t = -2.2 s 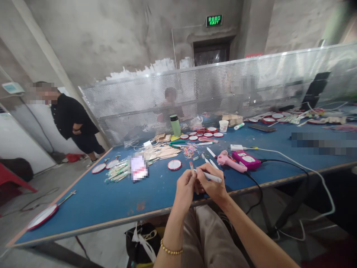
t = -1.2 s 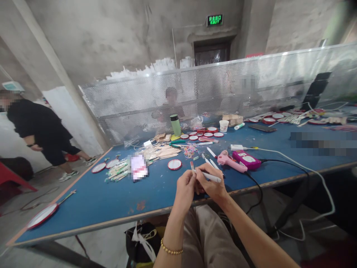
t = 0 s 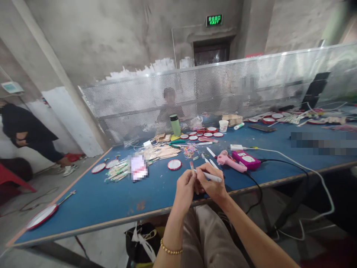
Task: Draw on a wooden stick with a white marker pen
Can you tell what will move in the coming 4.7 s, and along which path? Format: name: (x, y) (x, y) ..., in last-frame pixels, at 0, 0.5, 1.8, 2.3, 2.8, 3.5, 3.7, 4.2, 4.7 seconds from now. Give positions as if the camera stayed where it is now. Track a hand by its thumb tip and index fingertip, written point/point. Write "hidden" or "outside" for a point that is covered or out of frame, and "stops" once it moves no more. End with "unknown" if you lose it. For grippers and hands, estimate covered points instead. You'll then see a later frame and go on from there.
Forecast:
wooden craft stick: (194, 175) (194, 175) (187, 175) (187, 177) (187, 178) (186, 176) (185, 176) (187, 176) (192, 173)
white marker with grey end: (209, 176) (210, 175) (219, 157) hidden hidden hidden hidden (203, 159) (203, 159)
white marker with green end: (207, 161) (207, 161) (207, 161) hidden hidden hidden hidden (223, 157) (211, 170)
left hand: (199, 171)/(199, 178) (199, 171)/(199, 179) (191, 169)/(190, 173) (191, 171)/(190, 175) (191, 171)/(190, 176) (191, 171)/(190, 177) (189, 172)/(189, 176) (194, 171)/(190, 173) (200, 172)/(198, 175)
right hand: (199, 169)/(198, 175) (200, 168)/(198, 175) (217, 156)/(209, 154) (202, 158)/(202, 162) (205, 163)/(206, 163) (206, 174)/(208, 178) (204, 170)/(206, 173) (217, 153)/(217, 158) (198, 164)/(199, 169)

